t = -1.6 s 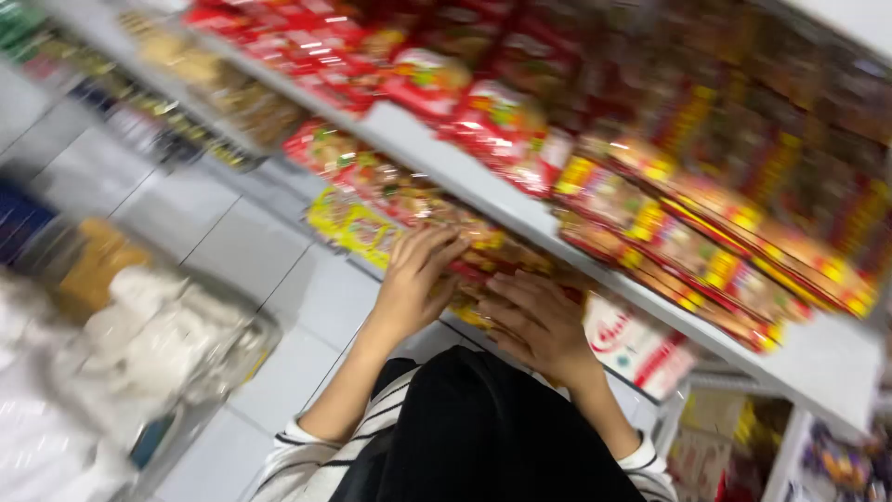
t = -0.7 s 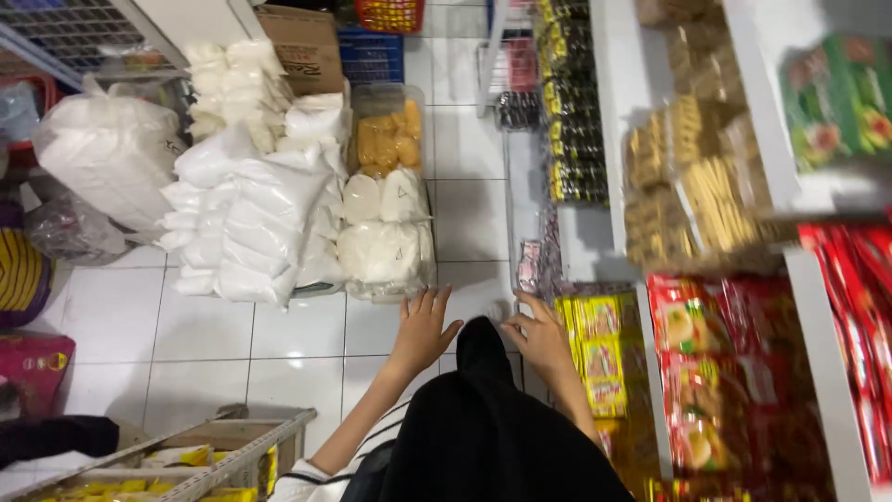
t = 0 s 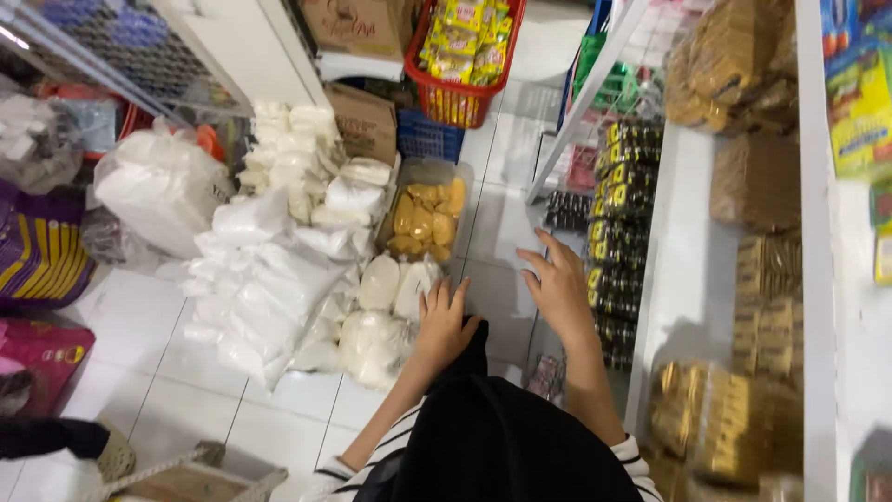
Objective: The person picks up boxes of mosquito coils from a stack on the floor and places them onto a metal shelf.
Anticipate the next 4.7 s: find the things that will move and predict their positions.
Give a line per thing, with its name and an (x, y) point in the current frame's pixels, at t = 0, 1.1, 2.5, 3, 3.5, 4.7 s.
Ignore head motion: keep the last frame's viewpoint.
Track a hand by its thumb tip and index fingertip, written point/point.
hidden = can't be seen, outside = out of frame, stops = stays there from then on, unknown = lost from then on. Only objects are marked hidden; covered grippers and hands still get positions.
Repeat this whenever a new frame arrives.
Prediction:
left hand: (479, 319)/(464, 278) (460, 37)/(427, 23) outside outside outside outside
right hand: (519, 273)/(520, 254) outside outside outside outside outside

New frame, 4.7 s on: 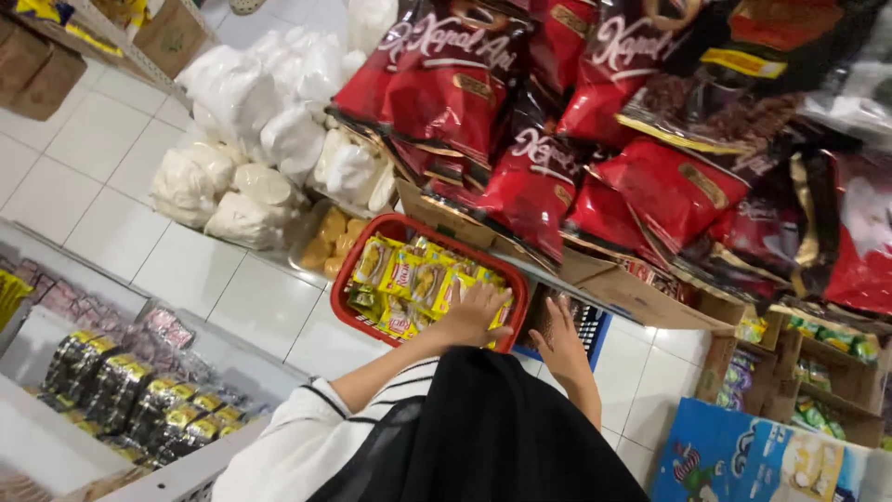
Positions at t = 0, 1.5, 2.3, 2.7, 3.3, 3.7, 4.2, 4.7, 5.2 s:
left hand: (507, 334)/(506, 291) (690, 426)/(693, 385) outside/(881, 380) outside/(890, 282) outside/(868, 135) outside outside outside outside
right hand: (533, 332)/(550, 299) (733, 440)/(753, 420) outside outside outside outside outside outside outside

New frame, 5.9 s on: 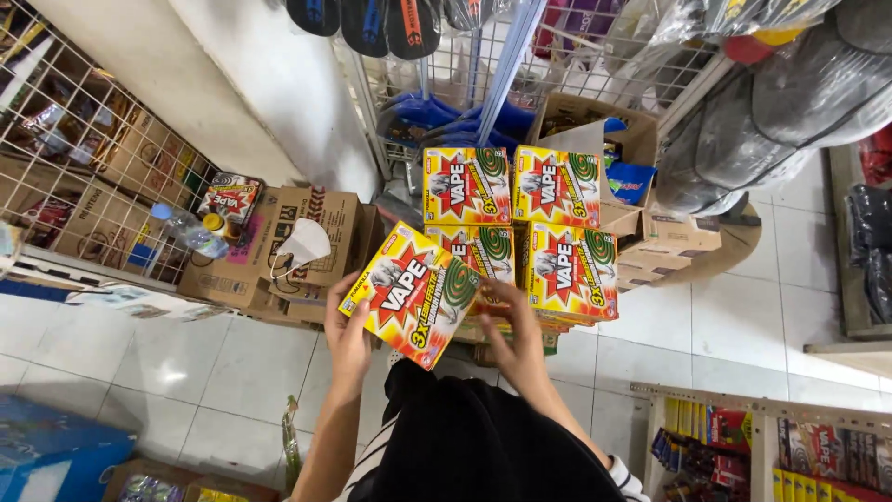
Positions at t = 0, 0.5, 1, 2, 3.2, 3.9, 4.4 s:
yellow VAPE mosquito coil box: (410, 294) (480, 327) (573, 307) (583, 319) outside outside outside
left hand: (365, 300)/(358, 274) (440, 294)/(436, 265) (516, 323)/(519, 285) (519, 311)/(537, 281) (843, 431)/(846, 391) outside outside
right hand: (478, 314)/(483, 283) (530, 338)/(534, 303) (607, 344)/(616, 315) (593, 360)/(619, 338) (891, 497)/outside outside outside

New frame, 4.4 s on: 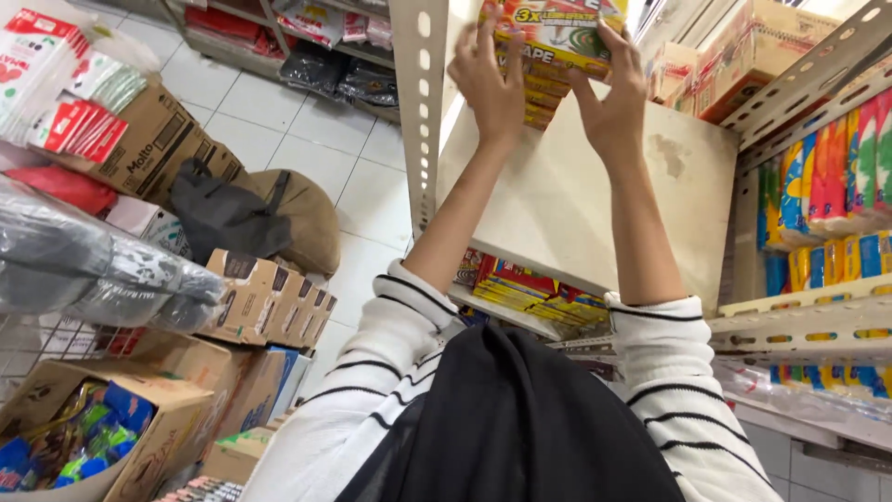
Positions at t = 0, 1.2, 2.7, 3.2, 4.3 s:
yellow VAPE mosquito coil box: (555, 22) outside hidden hidden hidden
yellow VAPE mosquito coil box: outside outside outside outside (349, 382)
left hand: (520, 38)/(493, 10) (445, 307)/(446, 285) outside outside (346, 475)/(290, 440)
right hand: (575, 73)/(602, 24) (527, 257)/(534, 236) outside outside (403, 400)/(388, 354)

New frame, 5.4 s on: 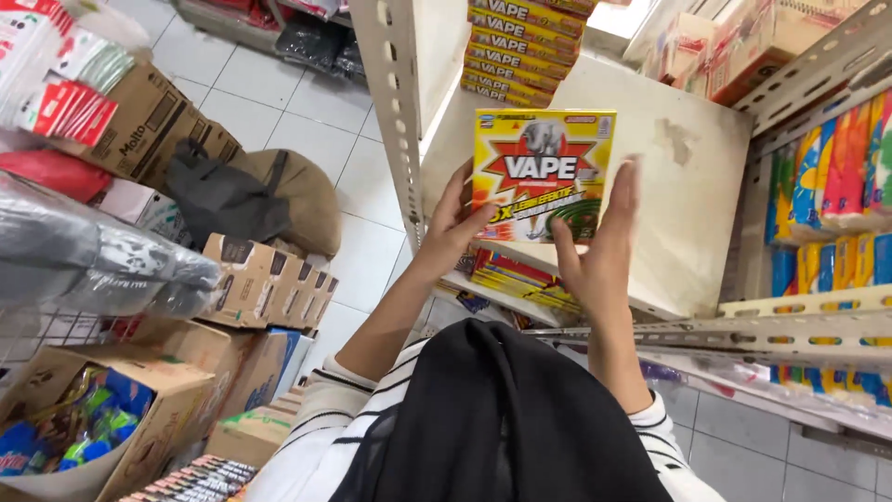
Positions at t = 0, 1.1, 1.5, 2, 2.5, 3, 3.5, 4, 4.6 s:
yellow VAPE mosquito coil box: (541, 174) outside outside hidden hidden hidden hidden hidden hidden
left hand: (493, 207)/(479, 154) outside outside (504, 12)/outside (456, 288)/(435, 253) outside outside outside outside
right hand: (563, 223)/(626, 172) outside outside (577, 11)/outside (568, 34)/outside (328, 386)/(311, 379) outside outside outside

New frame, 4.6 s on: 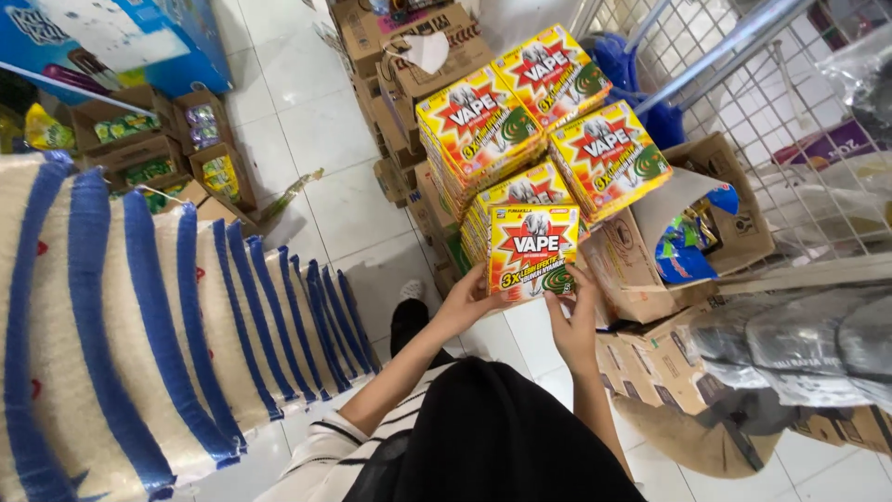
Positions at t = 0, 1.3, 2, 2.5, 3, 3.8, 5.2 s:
yellow VAPE mosquito coil box: (532, 252) (571, 280) outside outside hidden hidden hidden
yellow VAPE mosquito coil box: (521, 192) (521, 192) (521, 192) hidden hidden hidden (509, 252)
left hand: (505, 297)/(500, 261) (505, 286)/(527, 253) outside outside outside outside (469, 271)/(478, 250)
right hand: (548, 293)/(569, 266) (622, 333)/(648, 320) outside outside outside outside (543, 290)/(555, 286)

